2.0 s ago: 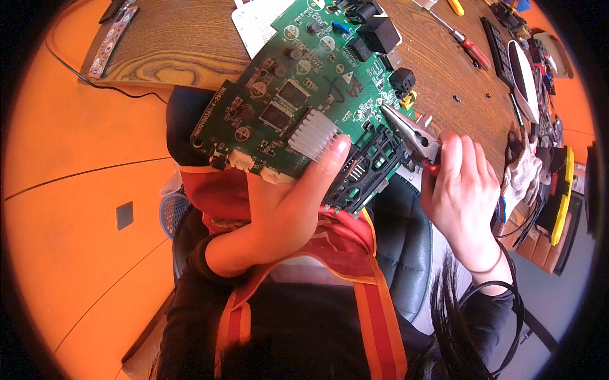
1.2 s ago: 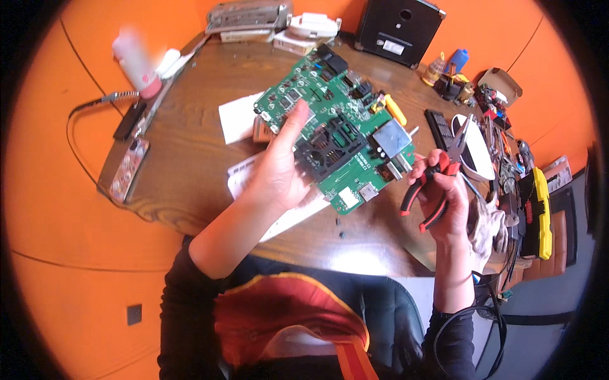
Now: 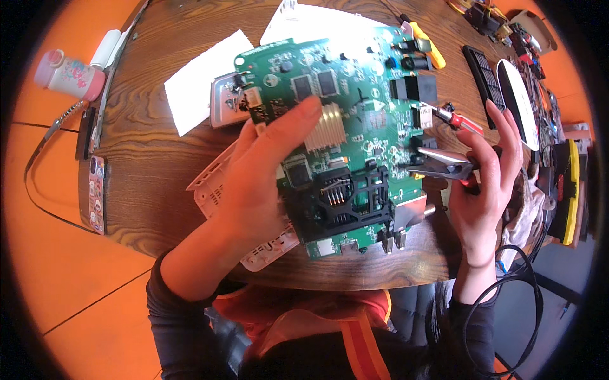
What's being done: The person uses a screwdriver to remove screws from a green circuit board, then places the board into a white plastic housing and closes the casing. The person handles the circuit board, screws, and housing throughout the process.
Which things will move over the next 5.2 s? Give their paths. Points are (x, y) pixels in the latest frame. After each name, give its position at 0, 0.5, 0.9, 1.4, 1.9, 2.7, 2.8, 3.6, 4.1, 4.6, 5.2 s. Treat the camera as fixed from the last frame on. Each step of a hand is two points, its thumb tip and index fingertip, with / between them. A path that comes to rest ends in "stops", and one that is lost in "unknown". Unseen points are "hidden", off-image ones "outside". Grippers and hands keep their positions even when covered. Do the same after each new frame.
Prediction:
green circuit board: (341, 142) (339, 125) (326, 134) (176, 188) (314, 133) (327, 133) (324, 132) (335, 133) (334, 135) (330, 135) (327, 132)
red and black needle-nose pliers: (464, 168) (456, 167) (503, 160) (495, 148) (497, 147) (482, 128) (475, 127) (482, 159) stops
left hand: (293, 105)/(318, 92) (269, 104)/(313, 89) (228, 87)/(302, 68) (190, 120)/(262, 88) (197, 62)/(285, 30) (242, 63)/(323, 46) (246, 60)/(334, 45) (260, 69)/(310, 61) (264, 68)/(316, 66) (315, 92)/(332, 83) (317, 94)/(326, 83)
right hand: (472, 163)/(464, 132) (467, 180)/(460, 139) (477, 154)/(485, 129) (480, 144)/(485, 121) (478, 150)/(487, 122) (444, 147)/(462, 101) (444, 148)/(458, 103) (462, 163)/(483, 121) (459, 165)/(477, 123) (461, 163)/(479, 121) (459, 162)/(473, 122)

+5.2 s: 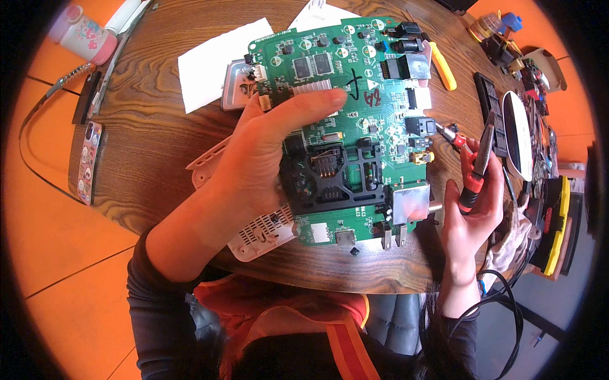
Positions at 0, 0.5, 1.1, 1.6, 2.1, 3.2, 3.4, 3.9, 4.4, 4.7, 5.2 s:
green circuit board: (344, 131) (343, 130) (346, 131) (387, 154) (404, 148) (401, 155) (397, 156) (418, 132) (419, 124) (426, 133) (346, 64)
red and black needle-nose pliers: (475, 179) (472, 181) (468, 186) (483, 185) (497, 186) (472, 172) (470, 174) (502, 181) (499, 174) (510, 185) (521, 204)
left hand: (344, 93)/(349, 84) (346, 103)/(346, 83) (350, 112)/(350, 87) (391, 115)/(378, 85) unknown
right hand: (457, 180)/(476, 145) (454, 182)/(479, 143) (454, 181)/(480, 146) (434, 206)/(456, 178) (445, 197)/(469, 174) (422, 195)/(446, 175) (421, 194)/(446, 175) (465, 179)/(480, 160) (465, 171)/(481, 154) (469, 184)/(489, 167) (514, 193)/(509, 180)

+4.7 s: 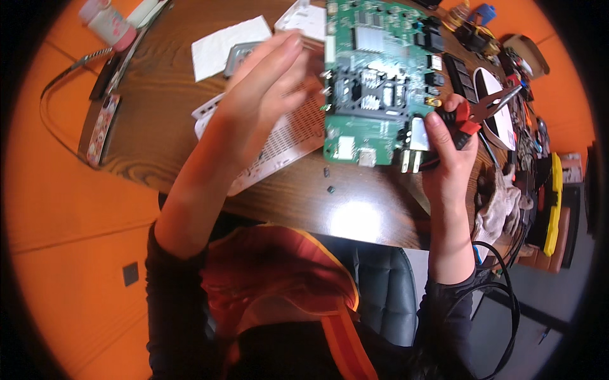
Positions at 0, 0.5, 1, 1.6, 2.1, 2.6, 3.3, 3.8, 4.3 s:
green circuit board: (381, 81) (312, 36) (306, 37) (305, 39) (305, 40) (308, 39) (310, 38) (314, 44) (310, 42)
red and black needle-nose pliers: (468, 116) (487, 134) (450, 124) (442, 122) (441, 125) stops
left hand: (293, 39)/(318, 38) (263, 19)/(306, 21) (238, 25)/(287, 12) (242, 25)/(287, 16) (247, 23)/(286, 18) (250, 20)/(290, 17) (250, 21)/(294, 17) (253, 22)/(299, 27) (280, 26)/(300, 30)
right hand: (427, 118)/(446, 105) (476, 124)/(470, 118) (438, 120)/(434, 116) (428, 118)/(424, 114) (421, 121)/(420, 114) (406, 132)/(409, 111) stops

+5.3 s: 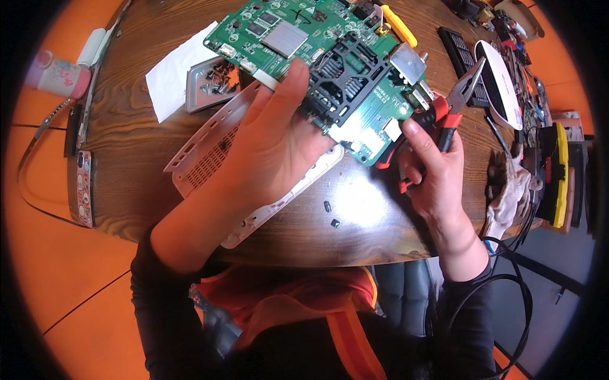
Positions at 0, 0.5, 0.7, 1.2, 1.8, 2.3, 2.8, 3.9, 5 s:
green circuit board: (319, 65) (363, 95) (354, 118) (320, 85) (333, 89) (329, 87) (328, 92) (331, 88) (287, 45)
red and black needle-nose pliers: (447, 112) (473, 100) (479, 104) (464, 116) (455, 115) (438, 118) (454, 116) (493, 151) (453, 86)
left hand: (279, 48)/(335, 46) (190, 43)/(351, 52) (290, 74)/(319, 77) (306, 88)/(298, 66) (307, 109)/(298, 81) (301, 105)/(290, 80) (293, 95)/(289, 70) (284, 88)/(281, 67) (248, 52)/(256, 35)
right hand: (409, 125)/(416, 115) (451, 112)/(452, 102) (453, 111)/(452, 98) (461, 124)/(472, 96) (451, 132)/(465, 97) (432, 137)/(442, 104) (452, 129)/(464, 100) (482, 184)/(469, 154) (440, 124)/(450, 69)

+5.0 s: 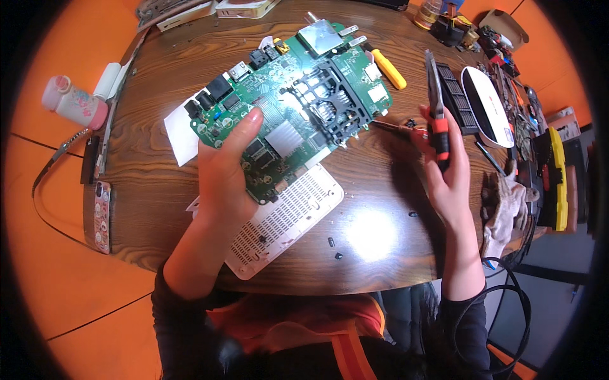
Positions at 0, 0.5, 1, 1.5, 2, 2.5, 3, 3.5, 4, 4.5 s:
green circuit board: (290, 104) (306, 117) (321, 136) (326, 135) (302, 120) (312, 128) (340, 132) (330, 137) (333, 155) (309, 134)
red and black needle-nose pliers: (439, 122) (414, 140) (413, 162) (434, 163) (442, 165) (424, 164) (426, 165) (423, 174) (453, 167) (438, 196)
left hand: (258, 113)/(263, 94) (277, 142)/(267, 121) (302, 182)/(277, 137) (301, 170)/(280, 129) (270, 126)/(271, 107) (281, 136)/(279, 116) (315, 155)/(319, 130) (310, 167)/(304, 139) (309, 169)/(302, 146) (259, 131)/(259, 105)
right hand: (430, 158)/(435, 106) (424, 173)/(418, 119) (409, 208)/(401, 160) (468, 224)/(413, 184) (480, 220)/(422, 175) (471, 215)/(396, 189) (466, 222)/(403, 184) (435, 231)/(405, 196) (440, 190)/(442, 145) (478, 245)/(412, 206)

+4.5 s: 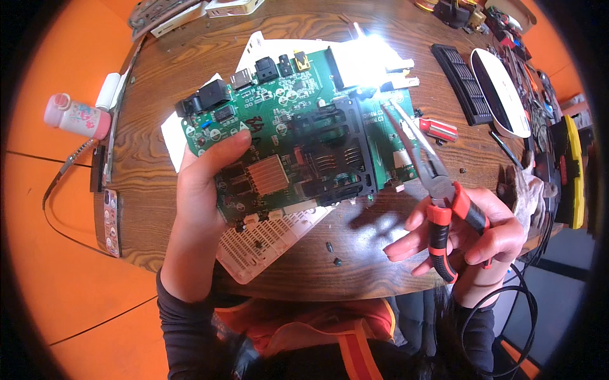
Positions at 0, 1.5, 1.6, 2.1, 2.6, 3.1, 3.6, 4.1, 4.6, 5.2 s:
green circuit board: (297, 133) (283, 154) (274, 153) (283, 131) (297, 120) (286, 119) (288, 112) (292, 117) (290, 121) (279, 118)
red and black needle-nose pliers: (444, 199) (411, 190) (411, 196) (427, 232) (425, 197) (439, 170) (467, 130) (458, 146) (426, 107) (403, 92)
left hand: (241, 136)/(242, 107) (247, 151)/(250, 121) (234, 154)/(236, 118) (220, 157)/(235, 108) (251, 138)/(259, 102) (245, 125)/(254, 97) (238, 112)/(252, 91) (247, 113)/(262, 94) (262, 121)/(271, 99) (259, 122)/(267, 94)
right hand: (488, 257)/(414, 210) (424, 239)/(409, 196) (419, 241)/(403, 209) (464, 248)/(420, 263) (477, 229)/(390, 207) (434, 216)/(423, 184) (466, 150)/(462, 115) (456, 179)/(448, 129) (450, 137)/(443, 95) (414, 109)/(423, 78)

